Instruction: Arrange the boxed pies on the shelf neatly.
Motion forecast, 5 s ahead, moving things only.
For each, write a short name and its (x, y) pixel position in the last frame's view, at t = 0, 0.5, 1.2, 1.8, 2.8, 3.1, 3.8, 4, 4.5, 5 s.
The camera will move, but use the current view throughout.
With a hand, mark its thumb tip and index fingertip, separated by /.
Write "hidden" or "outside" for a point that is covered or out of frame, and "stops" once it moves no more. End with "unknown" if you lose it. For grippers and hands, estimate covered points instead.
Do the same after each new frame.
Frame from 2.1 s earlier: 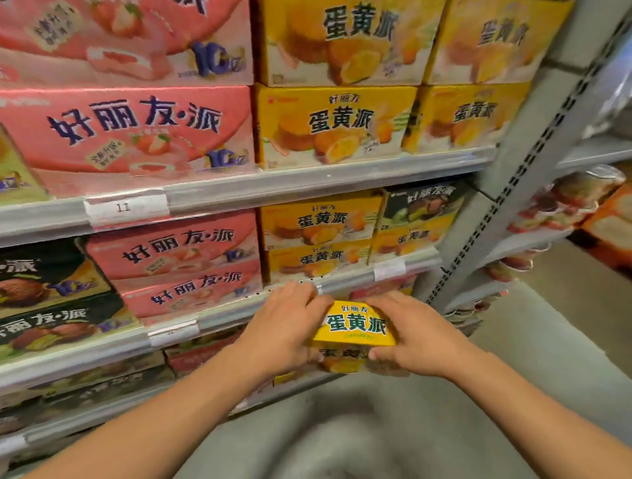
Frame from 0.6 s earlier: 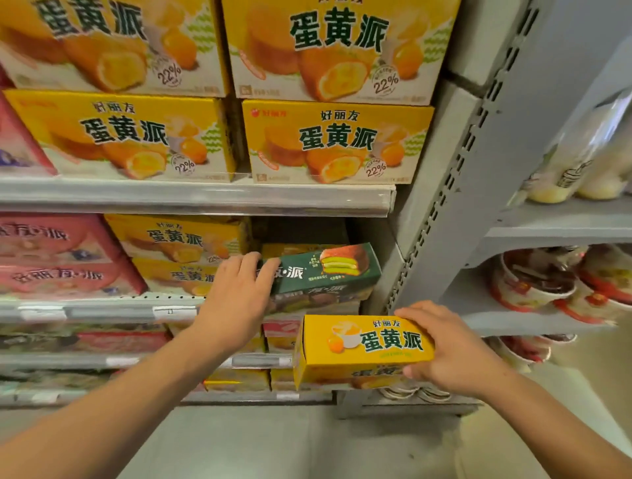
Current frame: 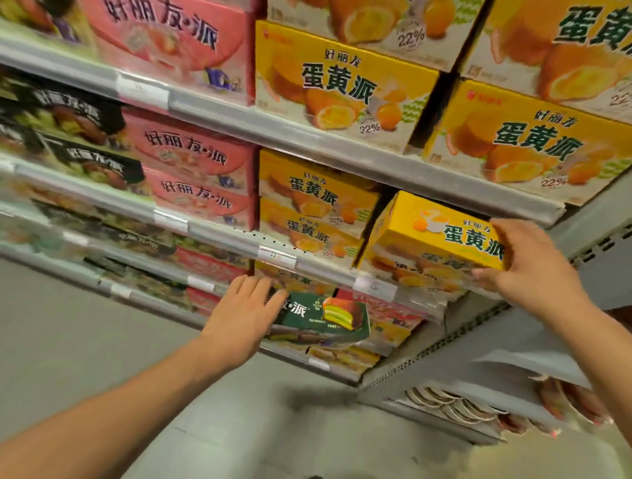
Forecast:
yellow egg-yolk pie box: (439, 242) (427, 231) (425, 227) (426, 226) (348, 232) hidden hidden hidden hidden hidden
dark green matcha pie box: (310, 319) (323, 304) (330, 298) (340, 298) (139, 279) outside outside outside outside outside
left hand: (249, 337)/(270, 296) (261, 323)/(284, 280) (275, 326)/(290, 282) (296, 312)/(308, 271) (114, 306)/(101, 259) outside outside outside outside outside
right hand: (469, 275)/(487, 223) (455, 247)/(471, 232) (449, 236)/(455, 217) (449, 236)/(458, 225) (187, 282)/(169, 246) (54, 238)/(41, 200) outside outside outside outside/(3, 89)

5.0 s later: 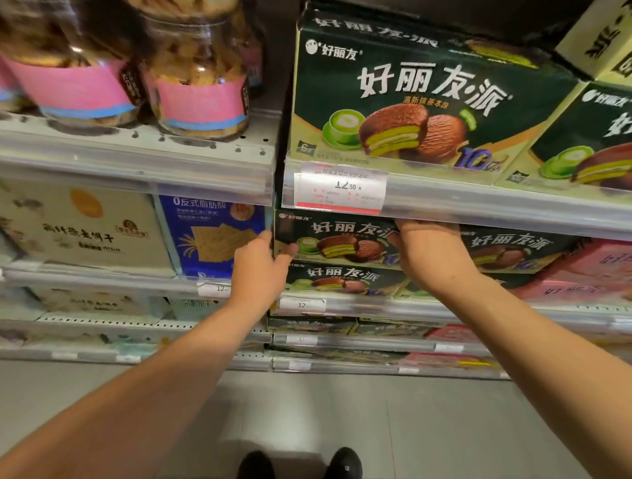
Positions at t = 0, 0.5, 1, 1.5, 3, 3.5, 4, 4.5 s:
yellow egg-yolk pie box: (318, 311) (318, 311) (318, 311) (318, 311) (317, 310) (334, 362) (392, 374) outside
left hand: (294, 242)/(284, 239) (285, 273)/(269, 250) (411, 364)/(404, 336) (411, 349)/(417, 300) (333, 317)/(324, 298) (348, 364)/(345, 342) (401, 392)/(403, 356) outside/(581, 370)
right hand: (401, 241)/(395, 228) (453, 285)/(447, 235) (552, 361)/(546, 318) (521, 344)/(521, 308) (447, 324)/(469, 307) (449, 325)/(469, 306) (423, 396)/(423, 347) outside

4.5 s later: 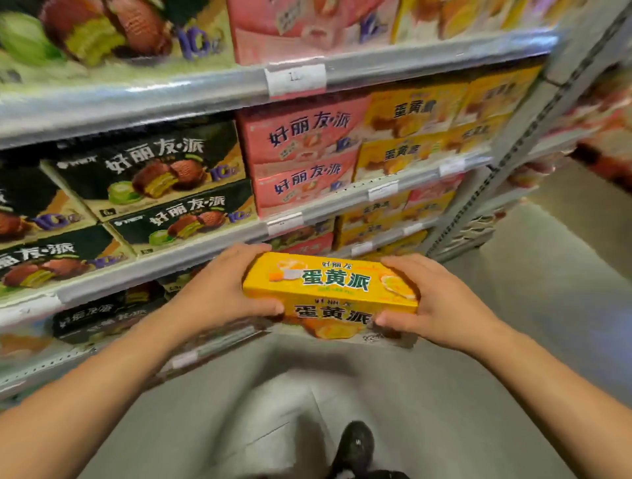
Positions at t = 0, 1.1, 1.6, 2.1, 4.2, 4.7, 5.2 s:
yellow egg-yolk pie box: (331, 296) (598, 231) (551, 206) (557, 202) (442, 192) (457, 188) (457, 188)
pink strawberry pie box: (434, 188) (434, 188) (443, 195) (441, 199) (443, 264) (447, 273) (412, 319)
left hand: (290, 314)/(276, 247) (496, 219)/(472, 212) (442, 197)/(437, 203) (438, 203)/(438, 205) (450, 270)/(431, 255) (467, 275)/(443, 263) (436, 332)/(391, 313)
right hand: (374, 324)/(377, 257) (602, 262)/(601, 249) (563, 230)/(555, 214) (569, 222)/(560, 206) (460, 187)/(467, 191) (489, 263)/(462, 244) (464, 306)/(428, 289)

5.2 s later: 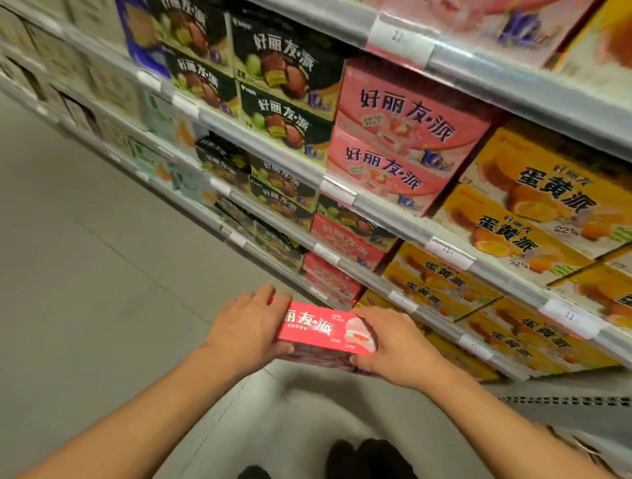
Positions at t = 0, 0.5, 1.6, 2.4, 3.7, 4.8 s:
pink strawberry pie box: (318, 334) (269, 245) (252, 248) (145, 216) (100, 170) (224, 221)
dark green matcha pie box: (355, 222) (355, 222) (352, 227) (251, 209) (232, 154) (220, 151)
left hand: (301, 343)/(293, 290) (258, 258)/(254, 228) (244, 254)/(248, 231) (134, 226)/(144, 205) (83, 178)/(99, 159) (214, 227)/(235, 203)
right hand: (345, 359)/(342, 316) (315, 245)/(334, 223) (371, 235)/(377, 248) (253, 228)/(272, 202) (230, 143)/(240, 157) (229, 245)/(251, 225)

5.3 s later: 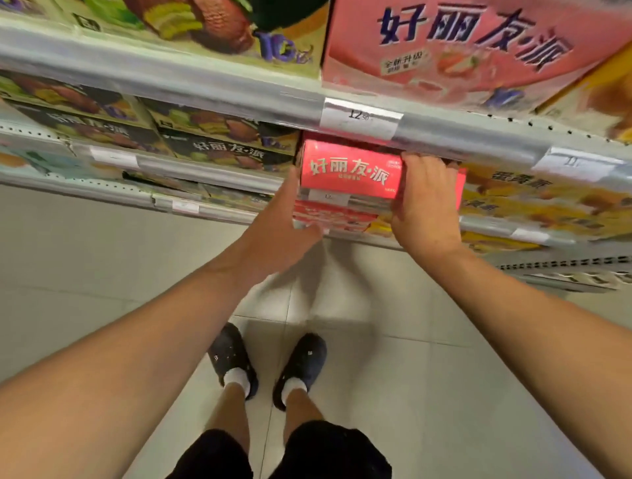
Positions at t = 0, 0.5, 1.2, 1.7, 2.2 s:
pink strawberry pie box: (380, 178) (358, 151) (351, 150) stops
left hand: (332, 223)/(340, 170) (321, 231)/(336, 198) (307, 253)/(304, 220) (305, 256)/(302, 226) (316, 248)/(314, 220)
right hand: (398, 202)/(404, 166) (404, 161)/(406, 163) (401, 156)/(398, 164) unknown

